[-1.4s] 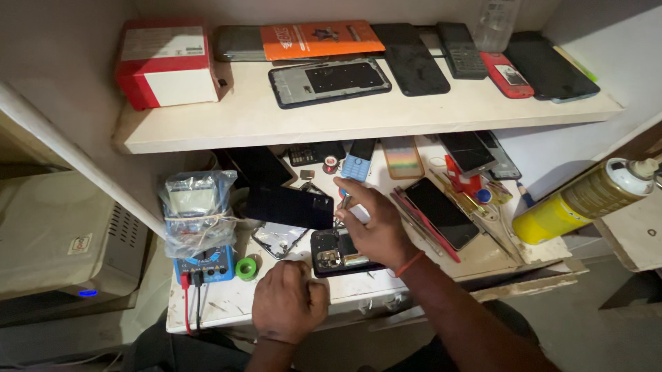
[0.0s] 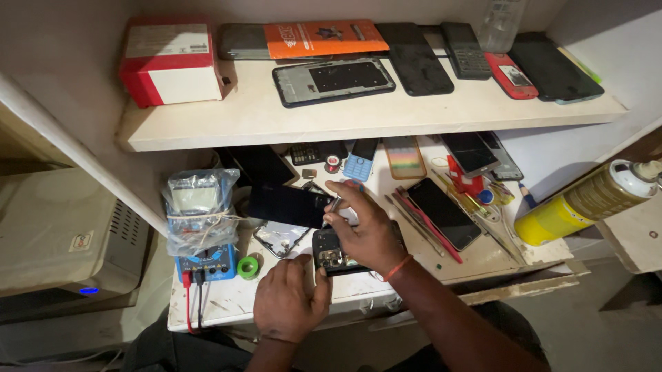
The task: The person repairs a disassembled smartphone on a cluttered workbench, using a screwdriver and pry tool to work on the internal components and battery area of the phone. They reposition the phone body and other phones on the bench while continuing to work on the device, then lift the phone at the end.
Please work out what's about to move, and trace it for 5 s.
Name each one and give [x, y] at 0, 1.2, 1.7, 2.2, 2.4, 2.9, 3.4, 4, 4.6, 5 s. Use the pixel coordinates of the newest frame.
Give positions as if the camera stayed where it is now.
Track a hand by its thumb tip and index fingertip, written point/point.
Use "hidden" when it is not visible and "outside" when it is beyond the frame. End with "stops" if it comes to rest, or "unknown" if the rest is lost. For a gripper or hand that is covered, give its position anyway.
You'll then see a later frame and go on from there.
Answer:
left hand: [320, 270]/[306, 257] [322, 268]/[314, 262] [320, 269]/[313, 260] [320, 270]/[315, 259] [320, 270]/[314, 260] [320, 271]/[314, 260] [321, 270]/[315, 259] [325, 278]/[316, 265] stops
right hand: [327, 217]/[327, 183] [321, 215]/[315, 185] [314, 217]/[304, 187] [323, 219]/[305, 181] [320, 218]/[305, 183] [313, 227]/[308, 177] [327, 212]/[317, 174] [325, 215]/[316, 179] [323, 215]/[311, 181] [320, 222]/[315, 188]

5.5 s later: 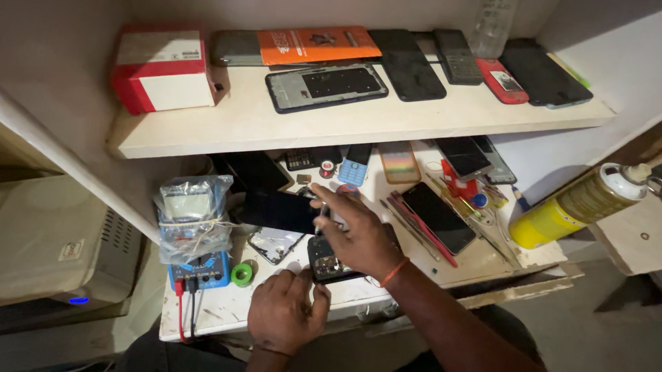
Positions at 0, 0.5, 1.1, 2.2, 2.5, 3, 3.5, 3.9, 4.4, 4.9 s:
small silver screwdriver: [322, 216] [320, 218] [322, 217] [323, 216] [324, 217] [321, 217] [327, 215] [343, 209] [348, 214] [383, 194]
left hand: [319, 287]/[310, 271] [319, 285]/[309, 271] [320, 285]/[310, 271] [319, 285]/[310, 274] [318, 283]/[309, 276] [318, 283]/[311, 271] [313, 262]/[309, 244] [312, 263]/[305, 245] [311, 262]/[310, 249] [309, 263]/[309, 250]
right hand: [320, 221]/[315, 185] [323, 222]/[311, 186] [325, 221]/[312, 185] [324, 226]/[313, 181] [324, 224]/[316, 183] [316, 219]/[309, 187] [327, 219]/[323, 184] [344, 213]/[344, 178] [348, 219]/[346, 185] [385, 196]/[398, 188]

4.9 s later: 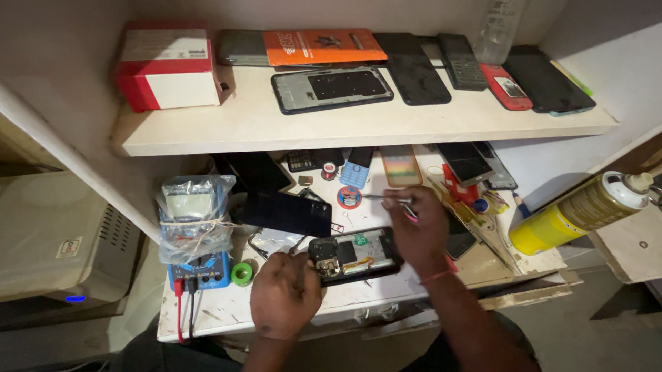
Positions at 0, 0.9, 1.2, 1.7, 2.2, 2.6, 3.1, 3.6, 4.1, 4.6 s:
small silver screwdriver: [385, 197] [396, 215] [396, 215] [396, 215] hidden hidden hidden hidden hidden hidden
opened smartphone body with exposed internals: [354, 253] [354, 253] [354, 256] [357, 258] [400, 204] [393, 205] [389, 211] stops
right hand: [386, 200]/[399, 192] [401, 245]/[400, 217] [377, 286]/[373, 229] [378, 292]/[377, 240] [406, 234]/[425, 193] [411, 226]/[410, 199] [417, 238]/[409, 217] [422, 240]/[408, 221] [422, 237]/[405, 221] [421, 238]/[401, 222]

